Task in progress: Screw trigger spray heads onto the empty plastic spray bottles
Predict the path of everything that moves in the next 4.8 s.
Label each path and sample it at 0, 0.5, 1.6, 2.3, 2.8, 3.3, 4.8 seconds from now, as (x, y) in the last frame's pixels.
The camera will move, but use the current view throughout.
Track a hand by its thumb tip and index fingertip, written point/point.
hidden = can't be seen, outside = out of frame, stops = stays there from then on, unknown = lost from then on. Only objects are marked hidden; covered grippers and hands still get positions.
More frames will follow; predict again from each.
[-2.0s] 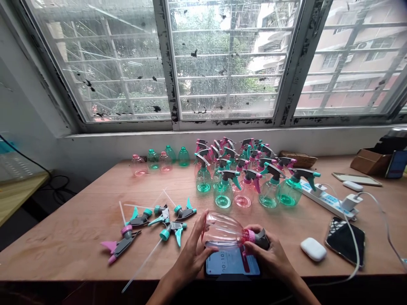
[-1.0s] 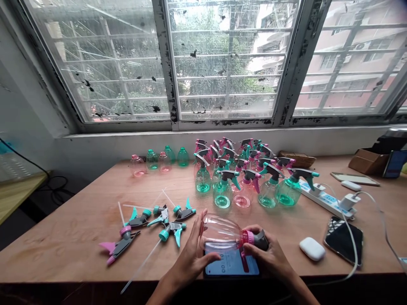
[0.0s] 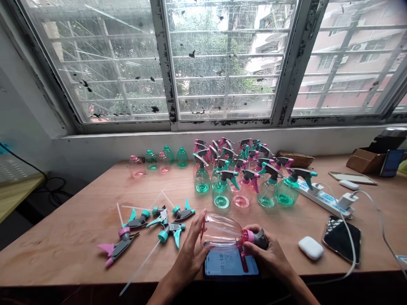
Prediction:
clear pink bottle: (223, 232) (222, 232) (223, 234) (221, 233) (223, 232) (223, 232) (230, 248)
pink and grey spray head: (256, 238) (255, 239) (256, 238) (256, 238) (256, 238) (257, 238) (266, 244)
left hand: (215, 248)/(205, 214) (213, 247)/(204, 214) (218, 256)/(205, 214) (216, 251)/(204, 213) (216, 253)/(201, 213) (217, 254)/(203, 214) (221, 279)/(208, 229)
right hand: (244, 242)/(244, 235) (244, 242)/(244, 234) (244, 242)/(244, 232) (244, 240)/(245, 232) (244, 242)/(243, 232) (244, 241)/(244, 232) (256, 246)/(252, 249)

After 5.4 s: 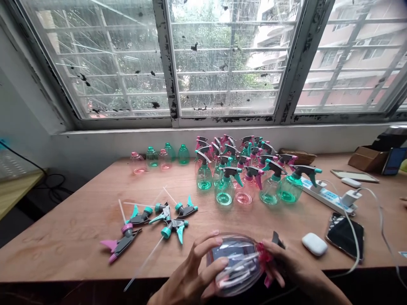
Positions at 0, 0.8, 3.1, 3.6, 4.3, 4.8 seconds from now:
clear pink bottle: (234, 264) (195, 200) (206, 193) stops
pink and grey spray head: (272, 250) (221, 185) (208, 175) stops
clear green bottle: (183, 154) (183, 154) (85, 172) (154, 230) (200, 226) (197, 214)
teal and grey spray head: (187, 210) (187, 210) (172, 201) (193, 210) (251, 236) (253, 229)
left hand: (218, 276)/(228, 262) (186, 228)/(175, 202) (102, 173)/(58, 150) (165, 256)/(153, 210) (211, 243)/(209, 214) (223, 237)/(224, 223)
right hand: (260, 239)/(272, 277) (208, 197)/(217, 190) (179, 212)/(164, 199) unknown

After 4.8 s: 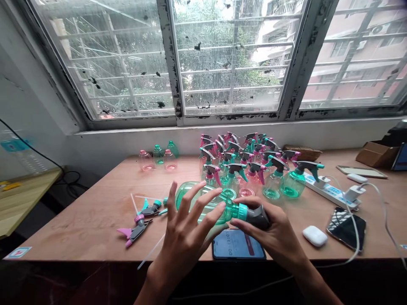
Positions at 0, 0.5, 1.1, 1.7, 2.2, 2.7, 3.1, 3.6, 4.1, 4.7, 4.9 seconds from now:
clear green bottle: (202, 203) (216, 199) (221, 201) (223, 207) (228, 209) (228, 210) (229, 208) (227, 212) (226, 211) (226, 213) (227, 209)
teal and grey spray head: (252, 215) (274, 216) (282, 215) (260, 218) (260, 215) (259, 218) (259, 219) (259, 223) stops
left hand: (225, 221)/(226, 209) (207, 216)/(203, 183) (209, 221)/(191, 177) (220, 222)/(206, 187) (222, 222)/(217, 199) (219, 219)/(216, 200) (217, 217)/(217, 202) (219, 220)/(216, 205) (219, 220)/(215, 205) (220, 222)/(216, 207) (219, 220)/(214, 204)
right hand: (233, 223)/(234, 205) (252, 219)/(255, 202) (257, 221)/(257, 206) (248, 218)/(247, 211) (248, 217)/(246, 210) (247, 220)/(246, 213) (247, 221)/(246, 213) (247, 224)/(246, 214) stops

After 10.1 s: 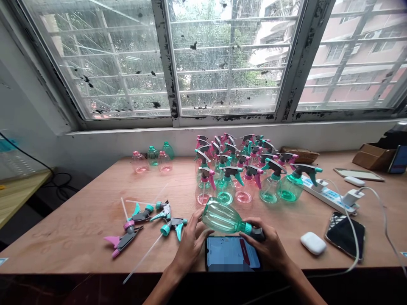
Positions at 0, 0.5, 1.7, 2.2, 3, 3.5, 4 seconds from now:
clear green bottle: (222, 218) (221, 217) (230, 232) (230, 230) stops
teal and grey spray head: (255, 231) (254, 232) (264, 235) (265, 234) stops
left hand: (213, 229)/(208, 208) (212, 228)/(207, 208) (213, 241)/(214, 212) (218, 247)/(213, 212) (223, 253)/(212, 210) (220, 245)/(212, 209) (221, 249)/(212, 210)
right hand: (244, 233)/(243, 223) (243, 233)/(242, 223) (255, 231)/(253, 232) (254, 232)/(253, 232) (254, 231)/(252, 230) (254, 231)/(251, 228) (255, 229)/(253, 227)

